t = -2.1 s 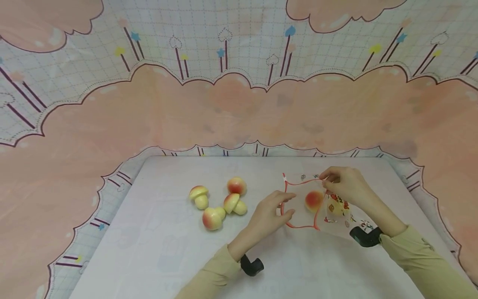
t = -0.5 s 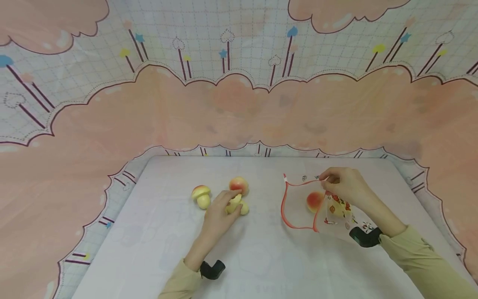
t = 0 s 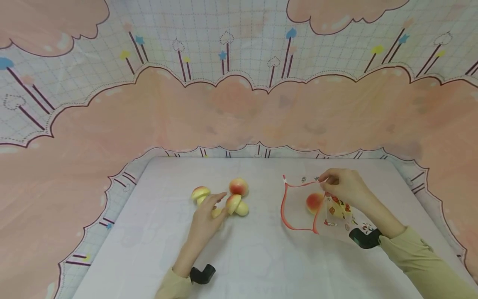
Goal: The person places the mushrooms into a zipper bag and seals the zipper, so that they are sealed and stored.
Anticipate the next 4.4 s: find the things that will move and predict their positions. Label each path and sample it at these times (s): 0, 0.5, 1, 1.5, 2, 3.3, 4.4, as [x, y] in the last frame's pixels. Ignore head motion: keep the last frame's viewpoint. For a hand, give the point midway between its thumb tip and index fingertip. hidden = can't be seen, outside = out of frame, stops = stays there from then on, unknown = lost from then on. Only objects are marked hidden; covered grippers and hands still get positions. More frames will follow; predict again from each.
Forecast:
left hand: [222, 201] [213, 207] [210, 214] [210, 216] [210, 215] [209, 214] [215, 209]

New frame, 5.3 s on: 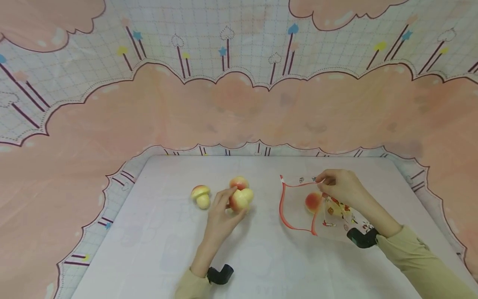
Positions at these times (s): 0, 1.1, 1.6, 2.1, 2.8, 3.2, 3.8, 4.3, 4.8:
yellow toy mushroom with red cap: [241, 199] [279, 202] [290, 207] [300, 210] [302, 216] [302, 217] [302, 219] [308, 216] [308, 215]
left hand: [237, 199] [275, 201] [286, 207] [295, 211] [297, 214] [292, 212] [288, 217] [294, 216] [294, 218]

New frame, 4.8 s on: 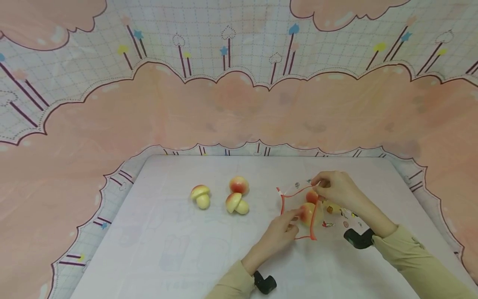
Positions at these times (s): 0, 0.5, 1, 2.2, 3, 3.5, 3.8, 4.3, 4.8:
left hand: [294, 217] [284, 216] [267, 210] [240, 200] [227, 196] [228, 195] [230, 195] stops

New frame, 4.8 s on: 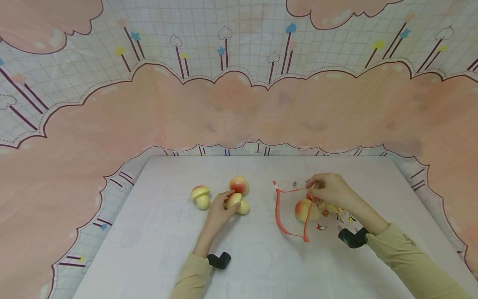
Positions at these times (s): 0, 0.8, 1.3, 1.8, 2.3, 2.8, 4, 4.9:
yellow toy mushroom with red cap: [238, 203] [240, 204] [244, 201] [250, 203] [258, 205] [268, 206] [286, 213] [294, 216]
left hand: [232, 197] [235, 198] [239, 196] [244, 196] [253, 200] [262, 200] [281, 207] [293, 213]

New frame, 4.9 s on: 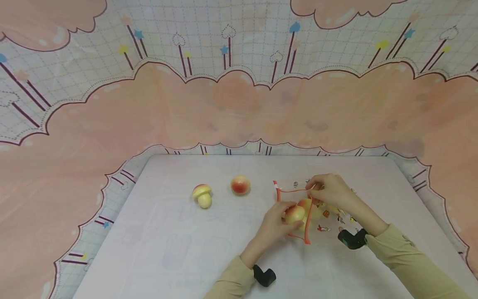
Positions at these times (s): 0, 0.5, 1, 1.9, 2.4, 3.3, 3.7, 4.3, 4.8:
yellow toy mushroom with red cap: [296, 216] [299, 220] [298, 222] [299, 223] [306, 223] stops
left hand: [294, 213] [293, 213] [291, 217] [286, 223] [290, 223] [286, 221] [279, 217] [262, 209] [243, 199]

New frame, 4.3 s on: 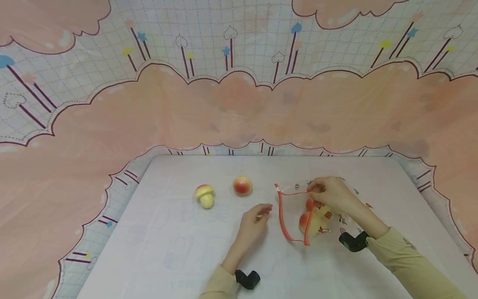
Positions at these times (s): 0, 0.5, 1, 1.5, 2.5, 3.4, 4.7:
left hand: [264, 210] [245, 199] [228, 188] [215, 183] [199, 181] [200, 185] [203, 187]

